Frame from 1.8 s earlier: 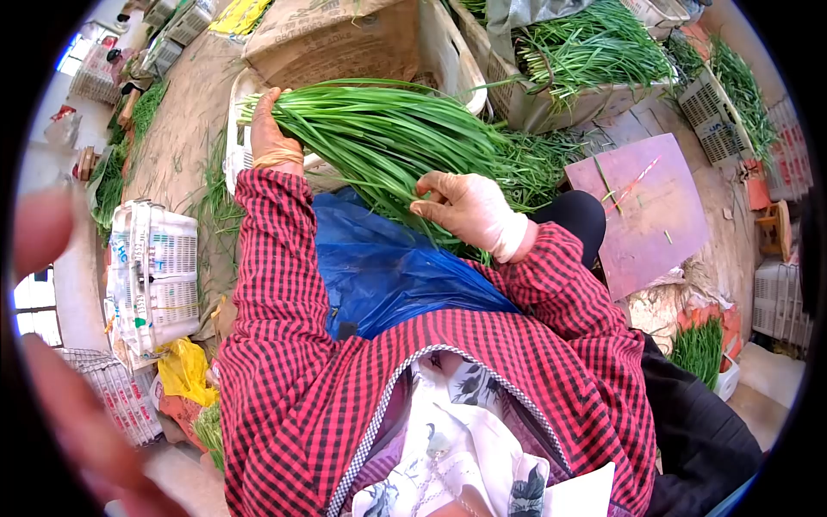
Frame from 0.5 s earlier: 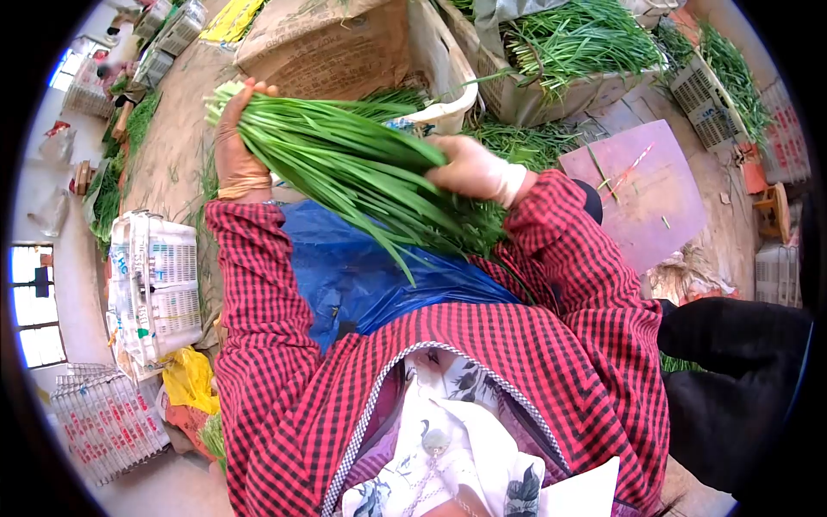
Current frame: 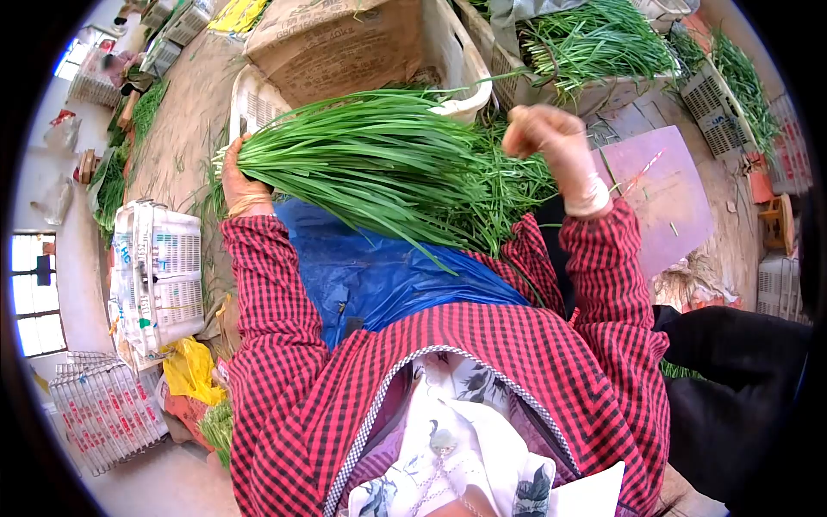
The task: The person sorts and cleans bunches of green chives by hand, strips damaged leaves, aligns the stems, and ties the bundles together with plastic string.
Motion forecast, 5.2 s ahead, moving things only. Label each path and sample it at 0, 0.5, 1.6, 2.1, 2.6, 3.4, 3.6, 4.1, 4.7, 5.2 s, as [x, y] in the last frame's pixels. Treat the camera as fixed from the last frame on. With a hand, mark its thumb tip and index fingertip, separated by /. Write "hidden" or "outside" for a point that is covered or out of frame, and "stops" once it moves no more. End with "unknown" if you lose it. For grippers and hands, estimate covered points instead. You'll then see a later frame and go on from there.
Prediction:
bunch of green chives: [362, 158] [348, 165] [383, 145] [550, 135] [708, 230] [627, 185] [576, 262] stops
white plastic crate with cardboard liner: [359, 78] [359, 78] [359, 78] [359, 78] [359, 78] [359, 78] [324, 88] [278, 117] [278, 130] [288, 129]
left hand: [234, 142]/[244, 134] [224, 145]/[227, 138] [392, 82]/[373, 48] [473, 48]/[503, 31] [384, 84]/[402, 65] [263, 151]/[269, 144] [225, 177]/[219, 175] [234, 182]/[228, 183] [232, 185]/[224, 185] [231, 186]/[223, 186]
right hand: [512, 118]/[509, 133] [397, 210]/[406, 216] [372, 221]/[407, 75] [523, 153]/[494, 107] [754, 208]/[732, 141] [620, 181]/[652, 155] [576, 105]/[580, 63] [332, 129]/[329, 107] [319, 141]/[319, 122] [329, 130]/[338, 100]

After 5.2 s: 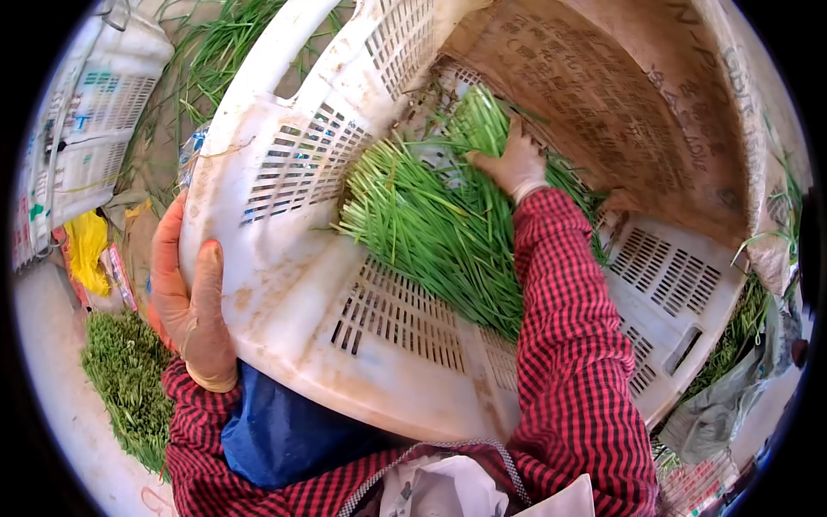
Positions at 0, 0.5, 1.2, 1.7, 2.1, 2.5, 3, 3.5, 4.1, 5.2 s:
bunch of green chives: [517, 162] [513, 171] [705, 479] hidden outside outside outside outside outside outside
white plastic crate with cardboard liner: [459, 220] [459, 223] [541, 219] [570, 265] stops
left hand: [207, 247]/[183, 198] [205, 247]/[185, 198] [303, 332]/[148, 218] unknown
right hand: [468, 159]/[519, 122] [466, 176]/[498, 130] [704, 499]/[766, 420] unknown

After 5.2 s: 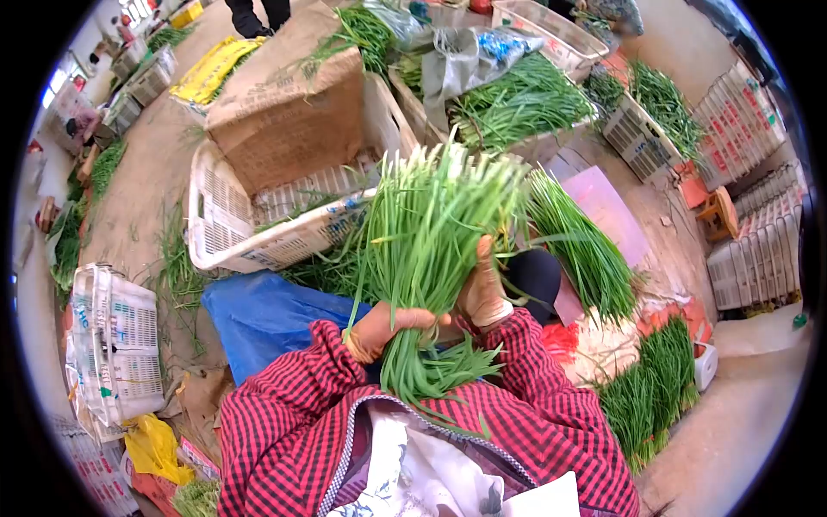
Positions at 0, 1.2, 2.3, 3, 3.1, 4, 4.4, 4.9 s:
bunch of green chives: [424, 258] [345, 308] [300, 310] [293, 303] [298, 301] [307, 307] [320, 316] [324, 333]
left hand: [433, 319]/[446, 308] [326, 402]/[328, 361] [297, 398]/[309, 364] [302, 389]/[299, 368] [309, 385]/[303, 360] [315, 393]/[309, 362] [314, 396]/[314, 366] [319, 406]/[320, 365]
right hand: [490, 238]/[449, 225] [465, 159]/[454, 175] [449, 176]/[445, 178] [426, 219]/[421, 225] [386, 261]/[379, 261] [369, 287]/[368, 278] [453, 223]/[452, 212] [360, 315]/[346, 301]

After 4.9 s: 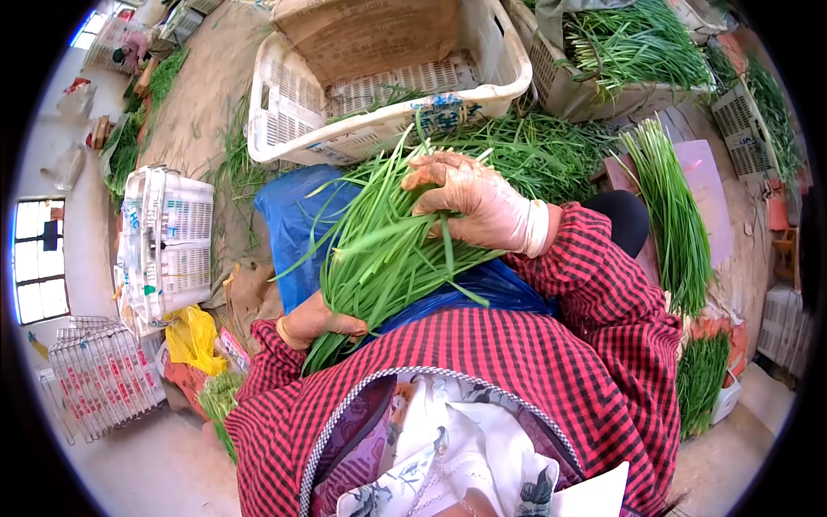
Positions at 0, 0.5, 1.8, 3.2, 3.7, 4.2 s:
bunch of green chives: [388, 246] [385, 230] [376, 238] [366, 239] [371, 237] [361, 222]
left hand: [365, 329]/[376, 281] [347, 325]/[360, 275] [351, 312]/[366, 265] [314, 274]/[337, 232] [317, 279]/[329, 242] [315, 266]/[322, 226]
right hand: [434, 235]/[420, 216] [562, 150]/[561, 141] [437, 239]/[421, 232] [385, 206]/[411, 158] [496, 151]/[494, 151] [423, 198]/[438, 175]

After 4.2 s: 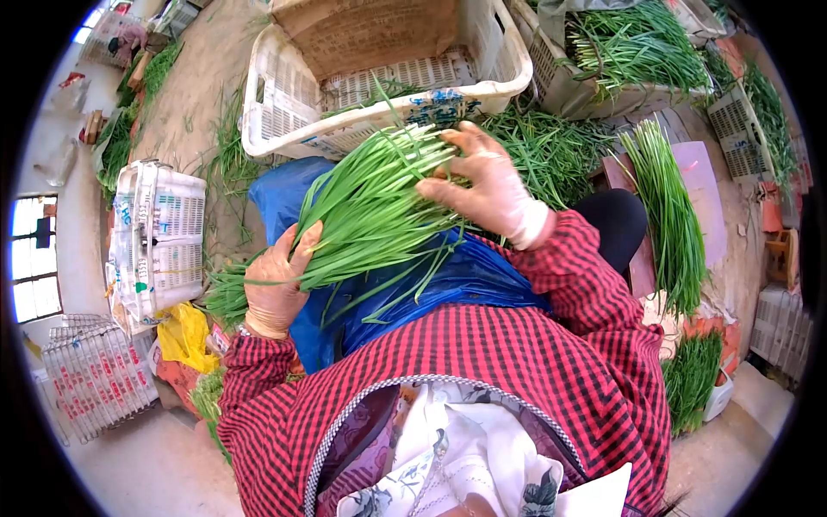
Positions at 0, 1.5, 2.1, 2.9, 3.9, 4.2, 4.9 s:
bunch of green chives: [359, 217] [354, 237] [356, 236] [351, 224] [347, 218] stops
left hand: [312, 262]/[319, 222] [304, 270]/[308, 241] [309, 272]/[306, 240] [309, 267]/[298, 234] [306, 263]/[290, 230] [310, 265]/[301, 230] [307, 260]/[295, 227]
right hand: [424, 194]/[438, 170] [438, 187]/[444, 185] [467, 233]/[463, 227] [465, 200]/[460, 213] [451, 219]/[451, 199] [416, 232]/[407, 223] [528, 185]/[522, 184]

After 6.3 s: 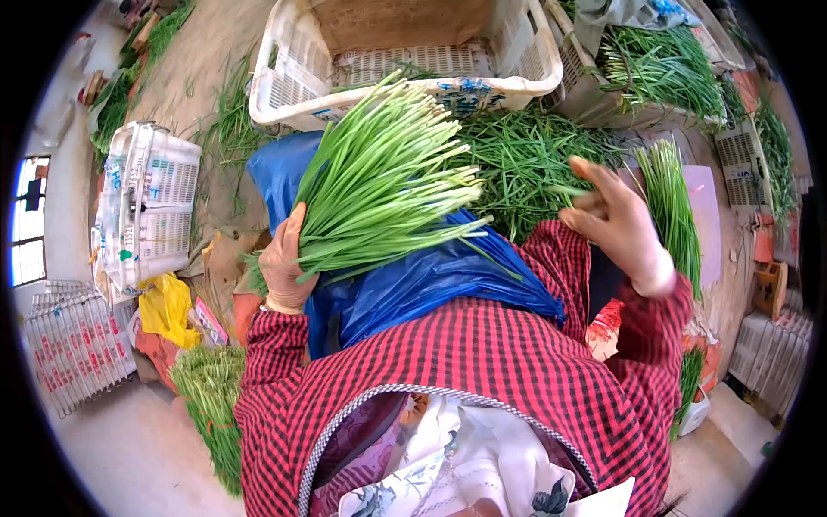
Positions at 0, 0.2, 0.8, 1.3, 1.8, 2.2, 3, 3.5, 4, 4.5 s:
bunch of green chives: [372, 194] [378, 198] [375, 193] [377, 183] [398, 169] [389, 167] [396, 164] [410, 172] [448, 110] [625, 122]
left hand: [320, 242]/[302, 203] [326, 243]/[306, 206] [337, 247]/[306, 200] [354, 261]/[348, 217] [354, 273]/[349, 229] [364, 269]/[360, 229] [368, 266]/[364, 232] [363, 283]/[353, 231] [434, 199]/[414, 147] [496, 163]/[509, 146]
right hand: [569, 208]/[567, 173] [492, 196]/[484, 178] [578, 201]/[571, 211] [456, 152]/[462, 120] [589, 125]/[595, 111] [458, 133]/[469, 115] [499, 120]/[498, 104] [567, 103]/[570, 95] [491, 165]/[446, 114] [635, 152]/[598, 129]

